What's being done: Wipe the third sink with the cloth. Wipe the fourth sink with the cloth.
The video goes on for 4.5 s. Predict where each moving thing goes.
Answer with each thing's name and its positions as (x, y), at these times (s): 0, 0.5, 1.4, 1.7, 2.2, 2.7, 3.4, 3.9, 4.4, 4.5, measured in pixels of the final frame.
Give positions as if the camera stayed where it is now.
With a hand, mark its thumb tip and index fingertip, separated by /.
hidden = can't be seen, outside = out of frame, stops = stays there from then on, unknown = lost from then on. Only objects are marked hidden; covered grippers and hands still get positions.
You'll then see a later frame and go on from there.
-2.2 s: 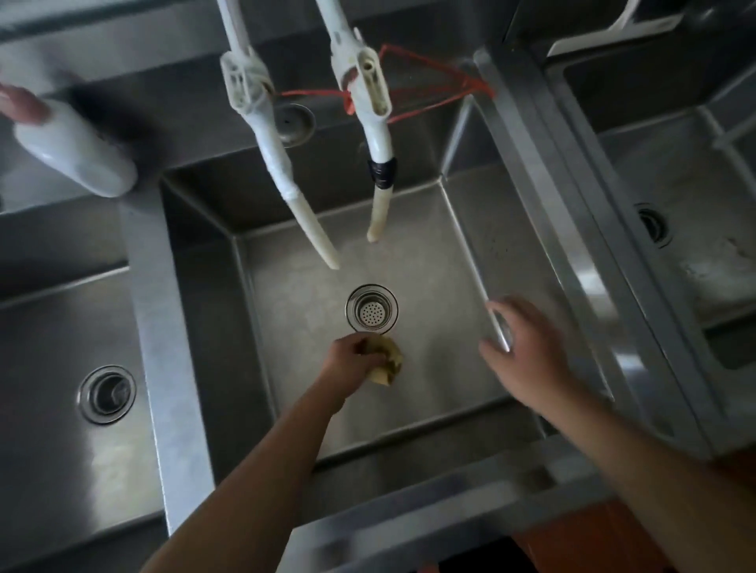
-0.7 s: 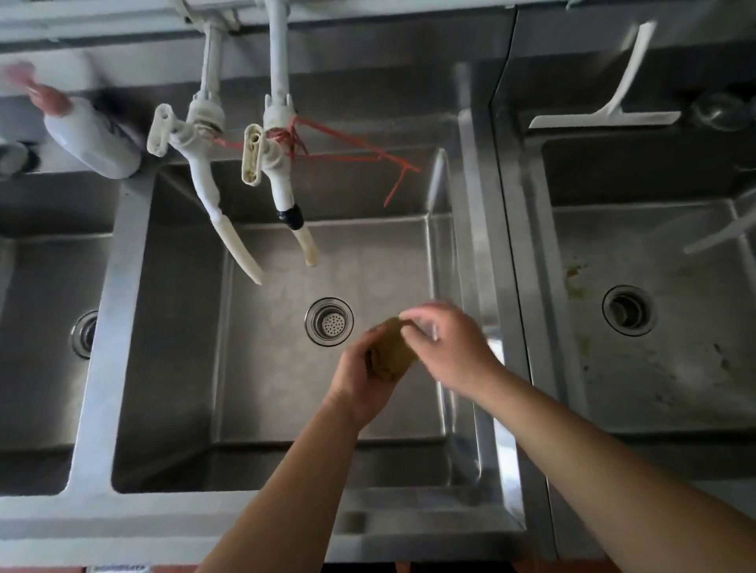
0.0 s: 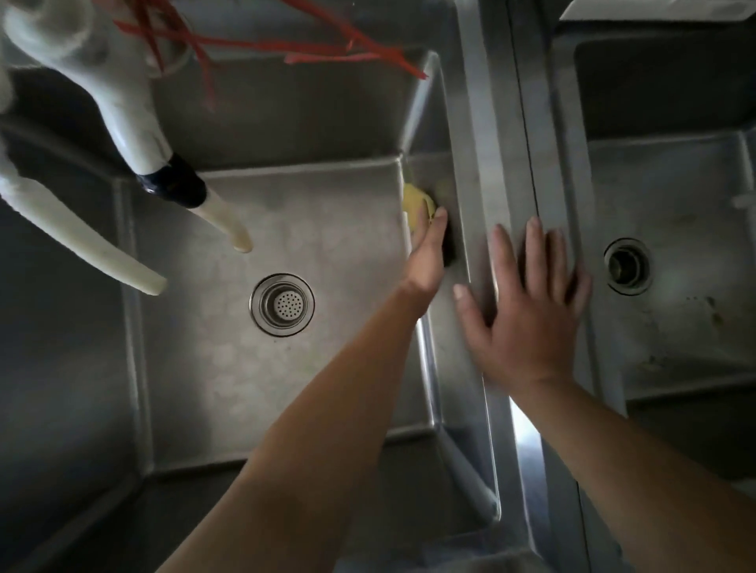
yellow cleaning cloth: (418, 208) (440, 384) (401, 566) outside outside outside outside (682, 212) (632, 164) (609, 186)
left hand: (445, 214)/(429, 209) (449, 379)/(460, 399) (361, 570)/(439, 499) outside/(354, 499) (555, 553)/(572, 531) outside (693, 322)/(649, 259) (615, 223)/(580, 168) (606, 224)/(567, 170) (608, 224)/(567, 170)
right hand: (464, 284)/(502, 228) (466, 285)/(503, 230) outside/(390, 472) outside/(442, 541) outside outside outside (689, 197)/(680, 187) (601, 176)/(611, 152) (579, 209)/(577, 183)

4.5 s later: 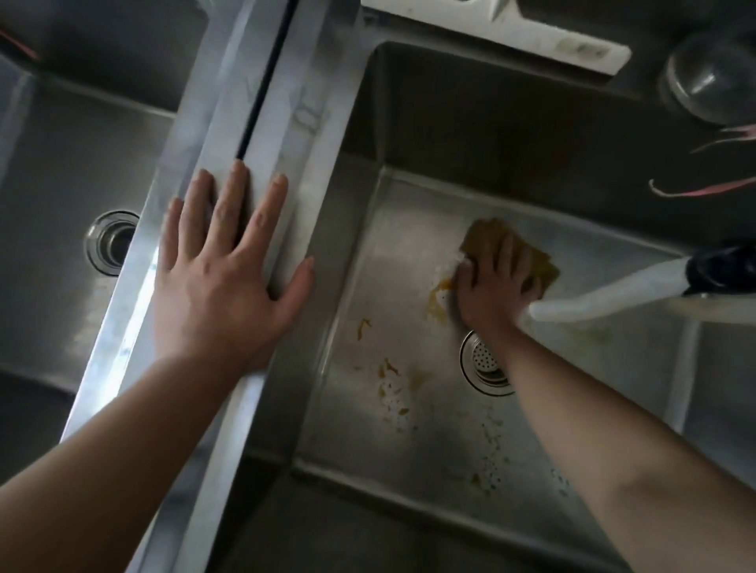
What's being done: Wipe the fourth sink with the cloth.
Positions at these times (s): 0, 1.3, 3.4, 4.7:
yellow cleaning cloth: (506, 258) (361, 384) (356, 441) (448, 378)
left hand: (310, 259)/(275, 174) (307, 257)/(272, 174) outside/(240, 541) outside/(239, 547)
right hand: (459, 269)/(477, 242) (361, 414)/(337, 392) (366, 489)/(337, 463) (447, 425)/(424, 395)

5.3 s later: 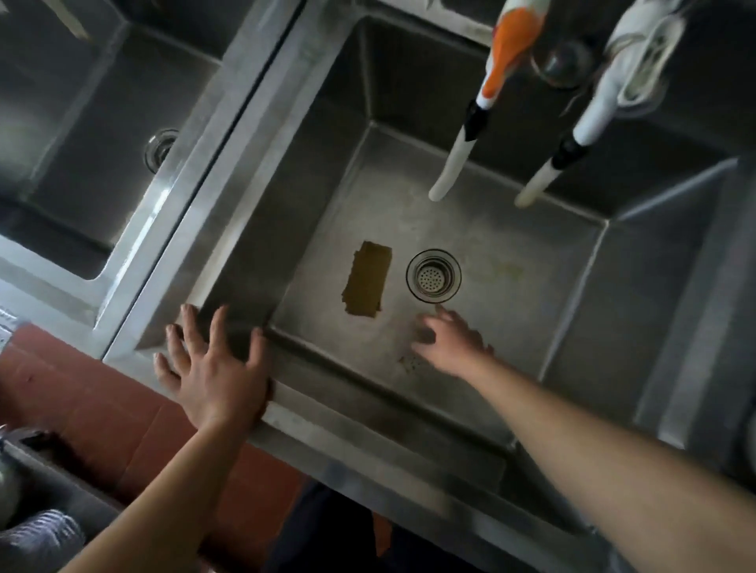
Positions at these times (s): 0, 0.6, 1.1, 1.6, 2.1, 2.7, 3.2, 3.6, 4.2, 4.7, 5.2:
yellow cleaning cloth: (367, 279) (370, 263) (379, 191) (422, 232) (432, 172) (461, 270) (469, 268) (486, 222) (515, 272) (530, 226) (558, 265)
left hand: (259, 333)/(230, 312) (401, 286)/(371, 251) (416, 198)/(385, 172) (440, 263)/(438, 228) (469, 191)/(447, 159) (470, 307)/(484, 280) (496, 303)/(492, 268) (527, 245)/(506, 212) (507, 321)/(530, 293) (561, 247)/(554, 223) (575, 298)/(583, 271)
right hand: (406, 342)/(413, 313) (475, 328)/(511, 302) (468, 323)/(500, 302) (466, 324)/(501, 301) (476, 318)/(501, 300) (531, 293)/(547, 272) (660, 299)/(697, 256) (664, 293)/(716, 254) (668, 293)/(716, 253) (676, 293)/(715, 254) (672, 300)/(714, 252)

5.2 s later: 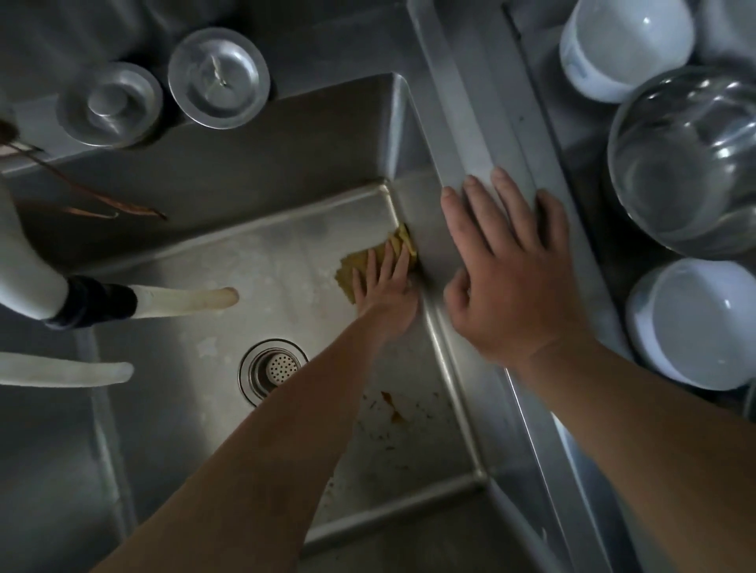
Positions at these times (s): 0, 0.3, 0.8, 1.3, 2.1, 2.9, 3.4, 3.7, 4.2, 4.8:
yellow cleaning cloth: (376, 265) (396, 334) (420, 404) (413, 459) (326, 390) (379, 467) (372, 453) (392, 362) (285, 316) (338, 422)
left hand: (416, 281)/(404, 247) (427, 370)/(428, 322) (432, 447)/(456, 412) (400, 474)/(416, 464) (349, 423)/(343, 366) (387, 471)/(383, 416) (216, 482)/(175, 452) (240, 472)/(175, 447) (238, 463)/(175, 446) (235, 468)/(178, 445)
right hand: (465, 269)/(459, 190) (462, 276)/(459, 195) outside/(496, 517) outside/(499, 529) outside/(502, 532) outside/(467, 533) (344, 447)/(364, 440) (350, 366)/(388, 354) (285, 346)/(279, 318) (350, 444)/(335, 410)

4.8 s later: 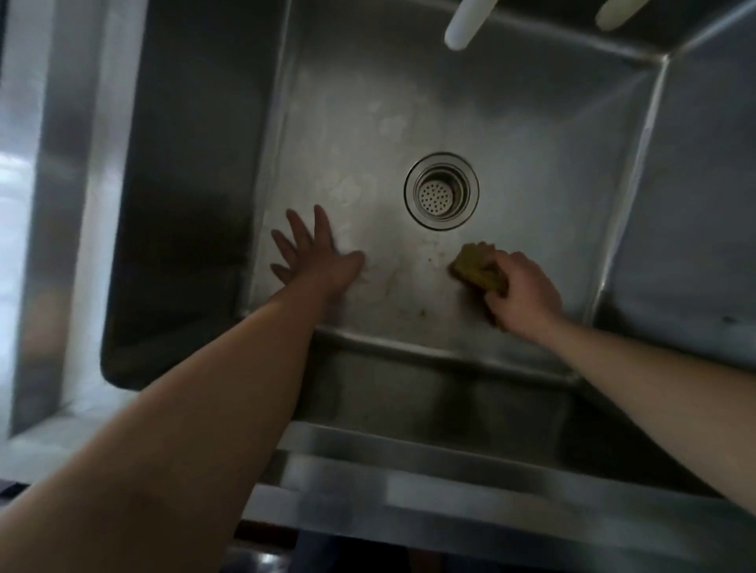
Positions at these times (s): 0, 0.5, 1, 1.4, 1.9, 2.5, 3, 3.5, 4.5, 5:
yellow cleaning cloth: (480, 268) (442, 323) (444, 252) (426, 326) (413, 204) (283, 302) (402, 223) (244, 295) (417, 223) (409, 339)
left hand: (364, 257)/(317, 209) (349, 239)/(315, 207) (320, 235)/(308, 205) (259, 404)/(218, 336) (247, 375)/(139, 340) (168, 355)/(7, 334) (164, 369)/(13, 331) (165, 375)/(19, 331) (171, 375)/(23, 332) (296, 511)/(228, 327)
right hand: (483, 292)/(480, 257) (443, 350)/(419, 327) (431, 274)/(423, 234) (400, 345)/(382, 330) (401, 201)/(402, 198) (275, 309)/(279, 301) (385, 191)/(388, 207) (241, 306)/(258, 294) (436, 217)/(423, 215) (461, 310)/(483, 307)

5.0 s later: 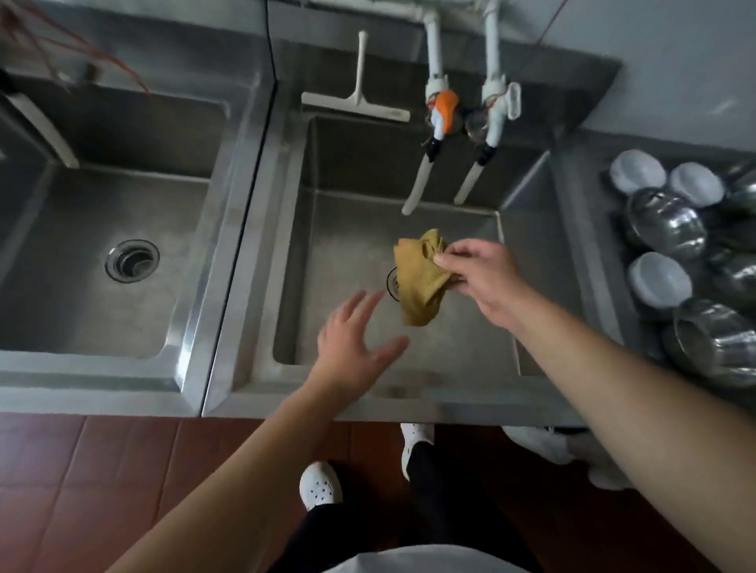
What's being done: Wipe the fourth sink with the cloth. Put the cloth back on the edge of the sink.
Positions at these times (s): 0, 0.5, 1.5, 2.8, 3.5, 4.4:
yellow cleaning cloth: (422, 275) (439, 251) (381, 295) (412, 283) (397, 252) outside
left hand: (399, 338)/(367, 284) (431, 241)/(461, 223) (359, 284)/(357, 278) (347, 344)/(343, 311) (375, 261)/(371, 256) outside
right hand: (433, 262)/(438, 259) (500, 277)/(495, 169) (392, 291)/(391, 295) (420, 281)/(417, 285) (408, 247)/(408, 235) outside

